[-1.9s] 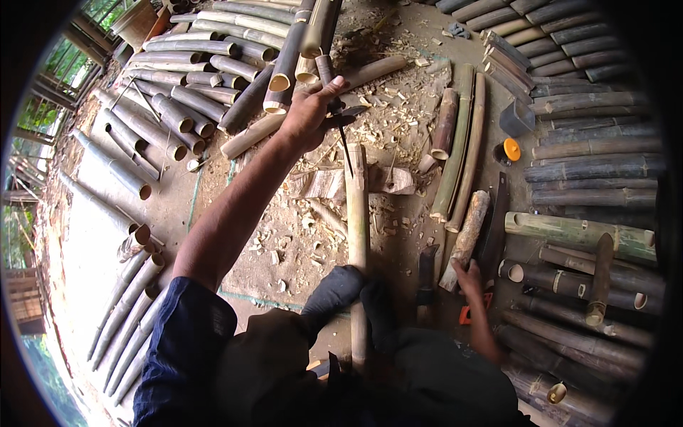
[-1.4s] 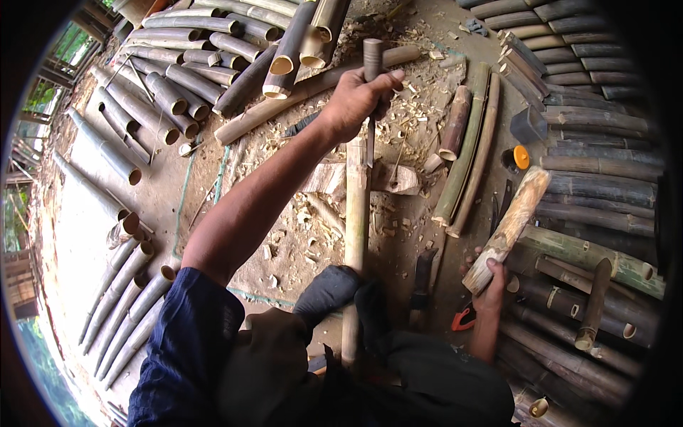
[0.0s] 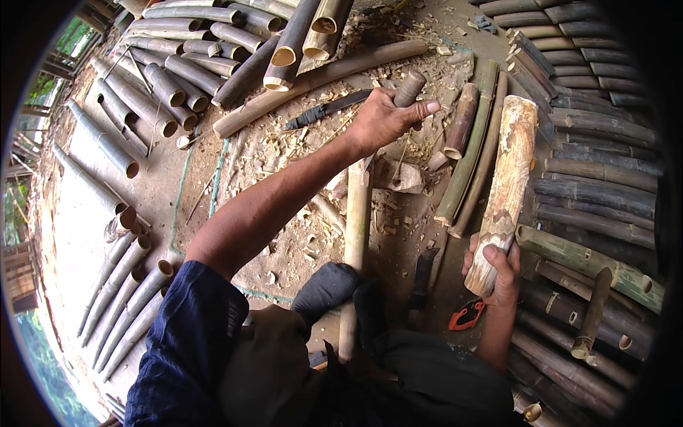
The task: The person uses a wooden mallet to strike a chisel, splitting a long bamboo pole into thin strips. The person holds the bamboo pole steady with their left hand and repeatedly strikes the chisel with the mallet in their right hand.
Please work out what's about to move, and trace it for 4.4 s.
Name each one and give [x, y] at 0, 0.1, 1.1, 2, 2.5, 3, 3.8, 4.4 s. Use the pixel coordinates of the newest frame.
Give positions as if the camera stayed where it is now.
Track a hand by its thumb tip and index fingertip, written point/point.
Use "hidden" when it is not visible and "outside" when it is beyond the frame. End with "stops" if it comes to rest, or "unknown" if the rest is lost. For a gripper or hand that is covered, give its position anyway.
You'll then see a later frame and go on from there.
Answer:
wooden-handled chisel: [393, 117] [392, 117] [370, 113] [379, 114] [375, 111] [390, 181] [385, 109] [380, 112]
pale wooden log mallet: [507, 194] [506, 194] [423, 36] [416, 42] [422, 57] [579, 48] [515, 164] [630, 114]
left hand: [439, 109]/[417, 127] [439, 108]/[417, 126] [403, 100]/[389, 120] [404, 95]/[389, 117] [405, 100]/[388, 119] [418, 155]/[399, 167] [429, 101]/[410, 119] [417, 105]/[405, 120]
right hand: [489, 248]/[486, 229] [489, 248]/[486, 228] [484, 114]/[484, 63] [461, 88]/[473, 31] [464, 107]/[473, 66] [581, 97]/[560, 75] [502, 215]/[492, 199] [590, 148]/[586, 121]

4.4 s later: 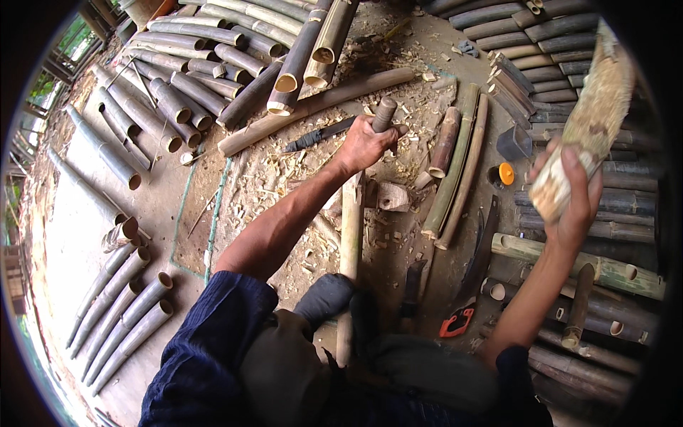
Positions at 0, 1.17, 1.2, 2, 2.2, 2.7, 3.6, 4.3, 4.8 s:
wooden-handled chisel: [374, 137] [366, 131] [365, 131] [372, 133] [366, 134] [368, 134] [370, 136] [373, 141] [336, 155]
pale wooden log mallet: [590, 123] [416, 90] [423, 78] [525, 48] [451, 58] [444, 64] [420, 106] [467, 207] [484, 224]
left hand: [406, 130]/[396, 143] [392, 120]/[382, 136] [393, 121]/[382, 137] [394, 124]/[393, 134] [393, 122]/[384, 138] [387, 122]/[387, 130] [395, 123]/[389, 136] [395, 139]/[389, 146] [359, 161]/[355, 163]
right hand: [551, 156]/[550, 135] [447, 144]/[457, 107] [452, 138]/[463, 101] [498, 92]/[508, 68] [481, 130]/[489, 81] [471, 137]/[476, 92] [458, 152]/[473, 109] [456, 243]/[460, 228] [466, 257]/[474, 236]

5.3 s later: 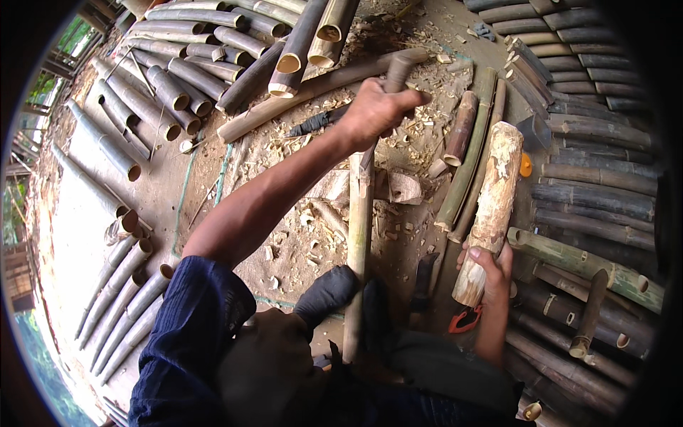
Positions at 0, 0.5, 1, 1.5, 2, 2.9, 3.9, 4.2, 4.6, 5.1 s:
wooden-handled chisel: [385, 105] [407, 131] [409, 130] [390, 120] [400, 120] [412, 130] [400, 131] [403, 137] [429, 180] [404, 148]
pale wooden log mallet: [492, 211] [477, 210] [477, 211] [566, 89] [498, 55] hidden [570, 97] [486, 149] [588, 200] [537, 199]
left hand: [424, 101]/[413, 111] [442, 133]/[425, 140] [442, 133]/[423, 141] [424, 123]/[412, 133] [419, 123]/[420, 134] [422, 128]/[423, 127] [413, 126]/[418, 126] [427, 136]/[429, 139] [448, 187]/[431, 184] [442, 152]/[424, 160]
right hand: [474, 248]/[480, 229] [460, 248]/[468, 228] [460, 249]/[467, 228] [541, 126]/[551, 103] [522, 88]/[536, 61] unknown

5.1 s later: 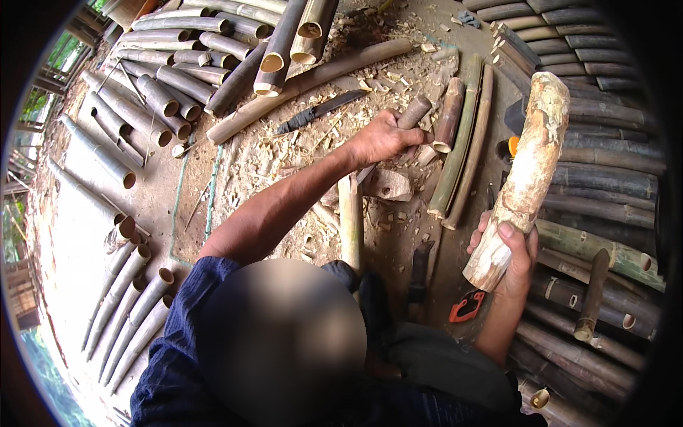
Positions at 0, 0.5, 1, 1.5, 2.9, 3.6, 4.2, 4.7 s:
wooden-handled chisel: [392, 138] [395, 144] [390, 139] [388, 138] [403, 160] [388, 129] [394, 181] [397, 183]
pale wooden log mallet: [528, 179] [520, 183] [632, 172] [626, 103] [520, 172] [528, 129] [514, 180] [507, 180]
left hand: [430, 139]/[413, 149] [432, 147]/[417, 156] [419, 145]/[415, 149] [422, 148]/[418, 149] [438, 165]/[427, 168] [418, 125]/[413, 134] [428, 184]/[415, 195] [432, 190]/[414, 203]
right hand: [506, 224]/[498, 206] [501, 226]/[491, 213] [610, 160]/[597, 140] [592, 101]/[594, 82] [508, 226]/[509, 197] [515, 185]/[510, 157] [503, 225]/[491, 215] [495, 229]/[487, 214]

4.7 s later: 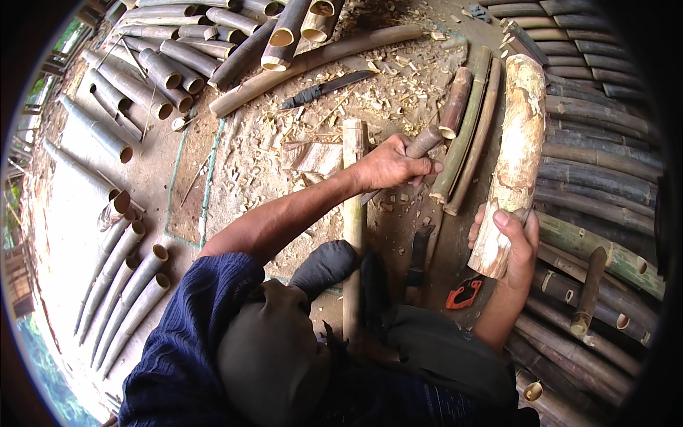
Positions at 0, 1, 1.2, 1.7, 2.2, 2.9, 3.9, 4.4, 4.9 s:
wooden-handled chisel: [403, 161] [394, 164] [392, 166] [385, 173] [390, 97] [397, 114] [409, 151] [408, 146] [408, 166]
pale wooden log mallet: [515, 163] [632, 106] [447, 123] [450, 129] [601, 174] [533, 176] [596, 163] [633, 122] [504, 125]
long pale bamboo pole: [353, 225] [353, 225] [353, 225] [353, 225] [353, 196] [364, 202] stops
left hand: [439, 170]/[420, 182] [422, 171]/[423, 174] [412, 169]/[418, 151] [416, 172]/[417, 172] [424, 107]/[422, 113] [437, 111]/[425, 126] [438, 160]/[421, 164] [416, 154]/[416, 149] [423, 188]/[415, 183]
right hand: [503, 210]/[494, 196] [579, 129]/[580, 96] [460, 174]/[481, 119] [456, 194]/[466, 158] [577, 226]/[564, 197] [515, 222]/[499, 195] [582, 205]/[568, 179] [611, 149]/[600, 118] [503, 186]/[505, 143]

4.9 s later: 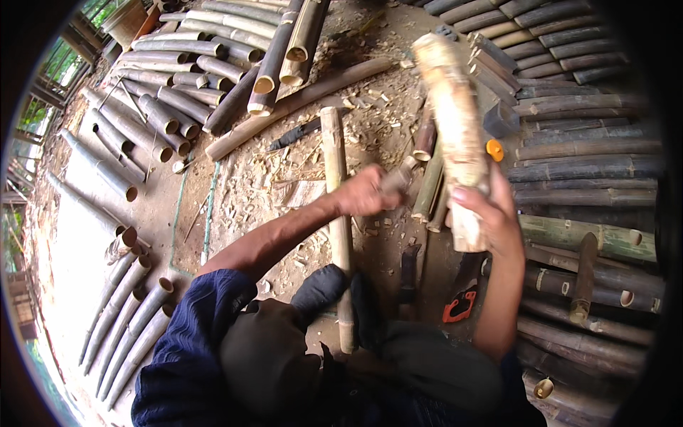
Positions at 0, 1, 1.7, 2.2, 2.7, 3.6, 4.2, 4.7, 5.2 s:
wooden-handled chisel: [384, 190] [379, 188] [379, 195] [377, 199] [386, 226] [376, 219] [364, 238] [376, 226] [375, 226]
pale wooden log mallet: [458, 137] [471, 186] [500, 131] [409, 155] [499, 174] [459, 194] [390, 207] [438, 197] [427, 189]
left hand: [400, 208]/[394, 205] [413, 189]/[397, 200] [403, 200]/[394, 209] [399, 200]/[397, 203] [410, 244]/[405, 240] [409, 223]/[399, 230] [395, 224]/[402, 220] [403, 232]/[402, 228] [397, 237]/[401, 233]
right hand: [462, 192]/[464, 154] [453, 224]/[454, 209] [498, 178]/[509, 137] [461, 175]/[483, 128] [486, 216]/[481, 188] [445, 240]/[451, 209] [421, 247]/[430, 182] [451, 241]/[464, 186] [439, 255]/[464, 188]

